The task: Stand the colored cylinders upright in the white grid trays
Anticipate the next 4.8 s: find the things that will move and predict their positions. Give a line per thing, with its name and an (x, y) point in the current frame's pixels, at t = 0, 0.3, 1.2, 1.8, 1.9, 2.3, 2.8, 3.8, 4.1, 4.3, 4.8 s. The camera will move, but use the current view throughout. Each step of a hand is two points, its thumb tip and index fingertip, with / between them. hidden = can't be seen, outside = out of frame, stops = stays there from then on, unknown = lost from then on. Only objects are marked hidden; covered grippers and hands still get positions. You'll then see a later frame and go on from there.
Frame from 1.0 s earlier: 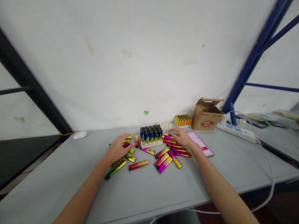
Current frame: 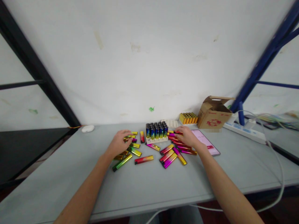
red and gold lighter: (167, 149) (167, 149) (161, 151) (173, 132) (173, 129) (176, 130) (177, 127) (177, 132) (175, 132) (174, 132) (171, 133)
left hand: (133, 138)/(134, 136) (137, 143)/(138, 139) (140, 143)/(140, 139) (139, 140)/(139, 138) (139, 141)/(139, 138) (140, 140)/(140, 138) (139, 140)/(139, 138) (147, 148)/(149, 142) (146, 147)/(148, 141) (146, 147)/(148, 141) (145, 148)/(146, 139)
right hand: (175, 134)/(175, 135) (172, 138)/(172, 140) (164, 151)/(160, 149) (171, 126)/(169, 128) (172, 125)/(169, 126) (171, 127)/(175, 132) (176, 123)/(174, 124) (174, 126)/(176, 134) (173, 127)/(175, 134) (172, 128)/(174, 134) (172, 127)/(168, 131)

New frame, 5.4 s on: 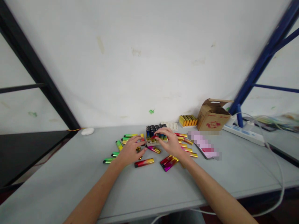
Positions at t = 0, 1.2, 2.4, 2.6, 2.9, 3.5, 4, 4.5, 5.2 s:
red and gold lighter: (155, 136) (149, 137) (149, 137) (148, 137) (148, 137) (149, 131) (150, 135) stops
magenta and gold lighter: (154, 149) (154, 149) (154, 149) (154, 149) (154, 149) (154, 149) (154, 149) (154, 149) (161, 139)
left hand: (145, 149)/(147, 143) (142, 145)/(143, 140) (150, 147)/(149, 131) (151, 146)/(149, 133) (151, 146)/(149, 134) (152, 140)/(150, 129) (153, 144)/(151, 133) (134, 139)/(133, 135) (135, 141)/(136, 139)
right hand: (157, 138)/(155, 134) (159, 142)/(155, 141) (168, 140)/(171, 137) (165, 146)/(167, 129) (163, 145)/(164, 131) (165, 139)/(164, 126) (165, 142)/(163, 132) (168, 138)/(169, 140) (160, 139)/(159, 139)

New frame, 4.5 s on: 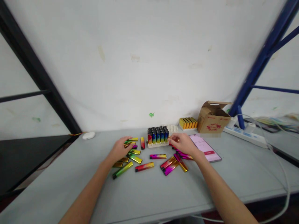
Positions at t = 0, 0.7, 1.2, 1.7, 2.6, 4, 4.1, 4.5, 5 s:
magenta and gold lighter: (158, 156) (160, 143) (168, 139) (172, 136) (158, 153) stops
left hand: (134, 143)/(133, 139) (135, 145)/(136, 143) (136, 145)/(136, 144) (136, 145)/(136, 143) (136, 145)/(137, 144) (135, 143)/(135, 139) (135, 143)/(134, 139) (146, 146)/(146, 140) (157, 152)/(159, 151)
right hand: (168, 141)/(169, 143) (160, 142)/(159, 143) (171, 129)/(166, 138) (174, 128)/(172, 137) (157, 155)/(152, 150) (167, 141)/(165, 129) (167, 142)/(165, 128) (164, 153)/(165, 127) (171, 147)/(166, 125)

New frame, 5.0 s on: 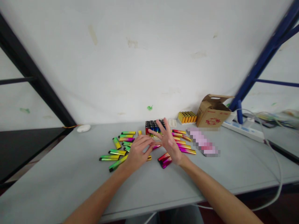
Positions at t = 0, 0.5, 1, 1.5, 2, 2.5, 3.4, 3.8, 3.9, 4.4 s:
magenta and gold lighter: (156, 147) (156, 147) (156, 147) (154, 146) (168, 129) (169, 132) (166, 133) (171, 127) (171, 127) (169, 128)
left hand: (154, 145)/(156, 144) (156, 147)/(158, 146) (137, 136)/(138, 136) (132, 132)/(134, 133) (132, 132)/(135, 133) (134, 133)/(135, 135) (133, 133)/(135, 135) (137, 136)/(138, 137) (141, 140)/(142, 139) (148, 149)/(149, 142)
right hand: (169, 140)/(165, 118) (168, 134)/(158, 120) (158, 145)/(152, 143) (153, 148)/(151, 146) (170, 122)/(165, 128) (168, 127)/(169, 134) (166, 129)/(165, 135) (170, 124)/(167, 125) (170, 124)/(167, 124) (167, 129)/(167, 123)

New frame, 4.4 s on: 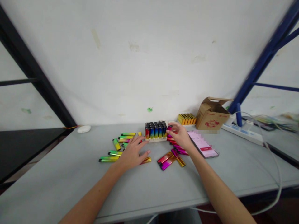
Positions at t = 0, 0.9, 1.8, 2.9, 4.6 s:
left hand: (148, 151)/(149, 143) (147, 150)/(149, 144) (143, 145)/(144, 142) (139, 143)/(140, 141) (139, 142)/(140, 141)
right hand: (167, 131)/(167, 125) (166, 133)/(168, 128) (176, 126)/(174, 124) (169, 144)/(168, 143) (174, 132)/(173, 133)

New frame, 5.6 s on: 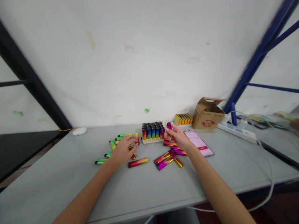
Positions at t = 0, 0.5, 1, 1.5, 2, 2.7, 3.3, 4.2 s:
magenta and gold lighter: (170, 127) (171, 128) (171, 131) (170, 131) (168, 132) (166, 128) (162, 133) (160, 134)
right hand: (166, 129)/(167, 131) (172, 121)/(168, 129) (170, 124)/(172, 134) (169, 126)/(170, 134) (167, 127)/(168, 135) (164, 127)/(161, 127) (159, 136)/(158, 132) (162, 132)/(159, 129)

